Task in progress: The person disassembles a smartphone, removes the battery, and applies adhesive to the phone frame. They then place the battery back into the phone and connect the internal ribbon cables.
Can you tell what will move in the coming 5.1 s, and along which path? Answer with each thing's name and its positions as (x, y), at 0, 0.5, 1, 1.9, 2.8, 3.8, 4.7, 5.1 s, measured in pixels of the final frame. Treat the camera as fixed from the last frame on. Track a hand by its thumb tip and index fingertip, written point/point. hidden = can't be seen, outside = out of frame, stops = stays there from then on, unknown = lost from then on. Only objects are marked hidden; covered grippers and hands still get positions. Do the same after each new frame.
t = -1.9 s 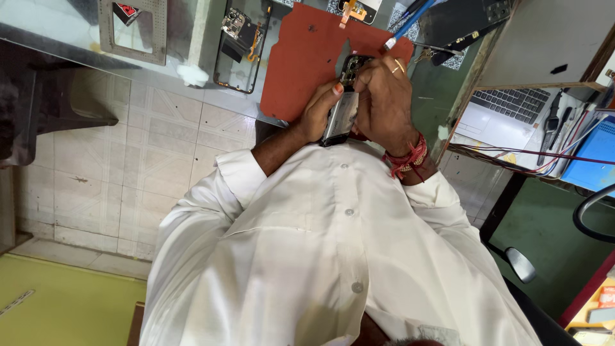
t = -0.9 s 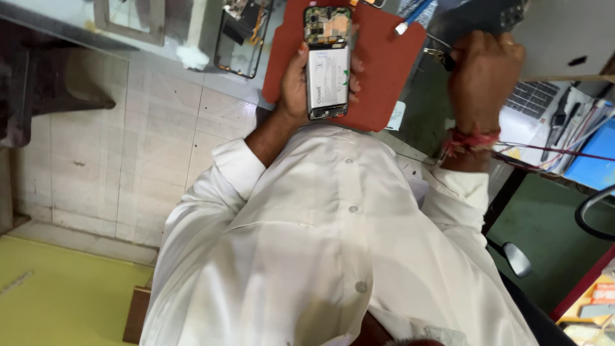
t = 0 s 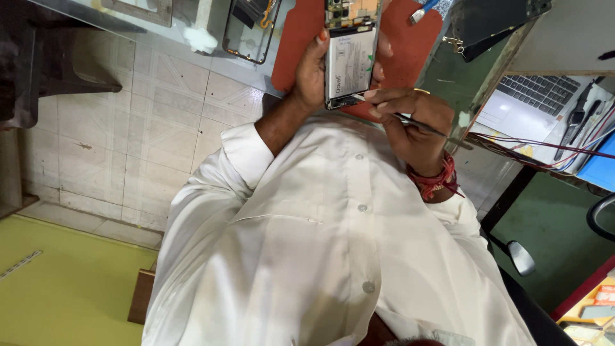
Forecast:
smartphone chassis with circuit board: (351, 52) (363, 50) (371, 40) (381, 33) (385, 35) (386, 41) (379, 59) (387, 68)
white phone battery: (351, 63) (361, 63) (376, 51) (393, 48) (397, 60) (439, 69) (504, 51) (515, 56)
thin metal pry tool: (408, 119) (404, 129) (402, 162) (411, 155) hidden hidden hidden hidden
left hand: (317, 28)/(377, 33) (336, 25)/(389, 37) (348, 5)/(393, 28) (365, 10)/(399, 25) (384, 25)/(398, 24) (379, 36)/(399, 31) (360, 31)/(406, 33) (371, 45)/(404, 49)
right hand: (379, 108)/(386, 110) (369, 108)/(375, 110) (377, 107)/(377, 109) (389, 97)/(400, 107) (410, 87)/(415, 78) (438, 89)/(433, 95) (479, 66)/(493, 63) (414, 54)/(429, 54)

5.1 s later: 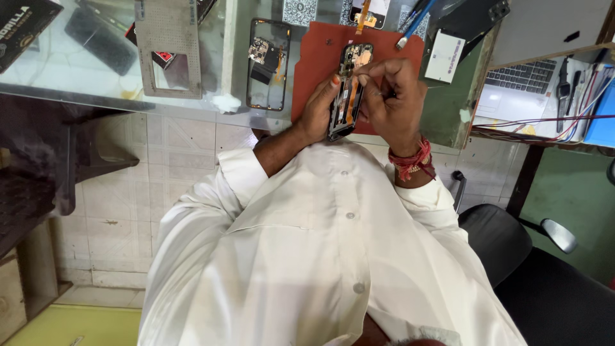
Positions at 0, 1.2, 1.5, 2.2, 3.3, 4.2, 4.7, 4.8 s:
smartphone chassis with circuit board: (350, 91) (349, 92) (349, 90) (341, 74) (407, 73) (380, 81) (373, 56) (372, 59)
black display panel with orange ribbon cable: hidden hidden hidden (318, 78) (318, 77) (289, 95) (306, 98) (305, 97)
left hand: (332, 76)/(365, 73) (332, 77)/(363, 75) (336, 79)/(359, 58) (326, 73)/(347, 51) (311, 98)/(335, 42) (283, 84)/(285, 74) (290, 101)/(290, 91) (286, 99)/(289, 92)
right hand: (366, 75)/(378, 73) (365, 84)/(371, 75) (350, 94)/(362, 85) (331, 120)/(352, 90) (391, 103)/(431, 79) (373, 106)/(399, 87) (376, 78)/(394, 63) (389, 74)/(397, 64)

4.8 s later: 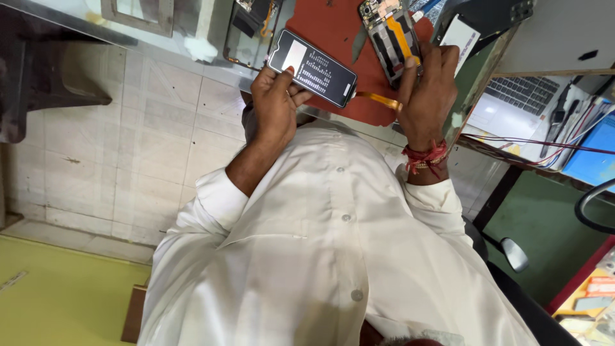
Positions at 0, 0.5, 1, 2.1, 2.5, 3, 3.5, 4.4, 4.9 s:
thin metal pry tool: hidden (510, 55) hidden (441, 77) stops
left hand: (290, 67)/(294, 60) (293, 66)/(301, 61) (300, 72)/(300, 85) (319, 93)/(316, 85) (332, 109)/(334, 87) (346, 129)/(359, 103) (345, 108)/(348, 101) (345, 113)/(341, 112) (346, 114)/(342, 112)
right hand: (411, 57)/(421, 47) (473, 80)/(481, 73) (469, 79)/(476, 75) (470, 70)/(476, 69) (462, 72)/(468, 68) (361, 105)/(375, 90) (373, 89)/(376, 91) (368, 86)/(376, 97) (372, 84)/(373, 83)

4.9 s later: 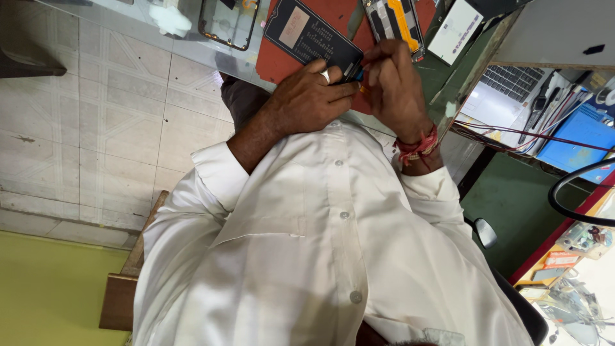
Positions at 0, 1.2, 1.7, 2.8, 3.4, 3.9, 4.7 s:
left hand: (345, 103)/(340, 101) (347, 100)/(344, 97) (349, 100)/(341, 94) (312, 75)/(312, 67) (358, 82)/(363, 71) (331, 60)/(325, 61) (323, 58)/(318, 60)
right hand: (374, 72)/(377, 72) (370, 64)/(378, 64) (375, 77)/(386, 79) (373, 112)/(387, 103) (400, 124)/(403, 118) (373, 91)/(374, 87) (355, 93)/(354, 79)

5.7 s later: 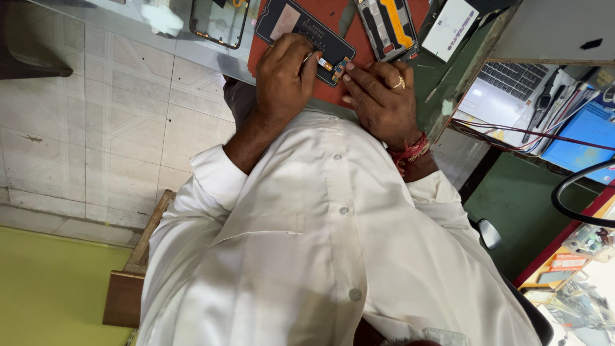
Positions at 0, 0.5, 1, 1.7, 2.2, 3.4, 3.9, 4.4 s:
left hand: (315, 52)/(311, 51) (315, 53)/(310, 51) (316, 54)/(310, 53) (310, 48)/(303, 50) (294, 37)/(289, 43) (295, 41)/(289, 49) (304, 45)/(298, 50) (305, 38)/(294, 46)
right hand: (342, 95)/(345, 76) (340, 96)/(343, 75) (339, 98)/(342, 75) (337, 100)/(344, 77) (333, 105)/(340, 73) (347, 93)/(374, 49) (358, 87)/(369, 70) (352, 89)/(357, 74)

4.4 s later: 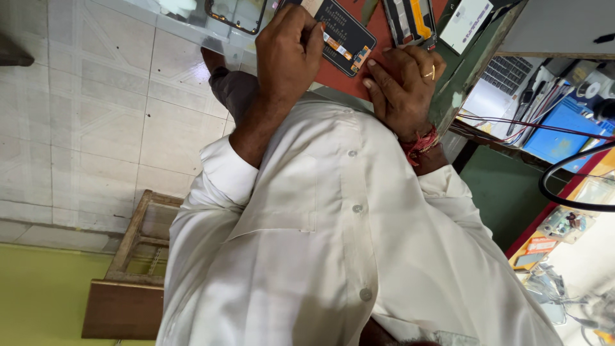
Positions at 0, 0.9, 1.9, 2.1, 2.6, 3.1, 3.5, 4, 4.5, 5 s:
smartphone chassis with circuit board: (409, 15) (409, 15) (409, 15) (409, 15) (409, 15) outside (437, 4) (468, 3) (470, 8) (468, 11)
black display panel with orange ribbon cable: (332, 31) (306, 27) (307, 29) (318, 28) (319, 17) (338, 34) stops
left hand: (321, 24)/(309, 32) (312, 23)/(305, 30) (300, 21)/(298, 7) (298, 21)/(302, 10) (302, 40)/(307, 24) (285, 32)/(283, 16) outside outside outside outside
right hand: (365, 79)/(371, 63) (358, 81)/(375, 53) (354, 98)/(366, 61) (353, 98)/(366, 60) (339, 85)/(339, 33) (361, 43)/(378, 4) (445, 34)/(446, 35) (411, 54)/(460, 10) (485, 56)/(525, 46) (447, 45)/(495, 9)

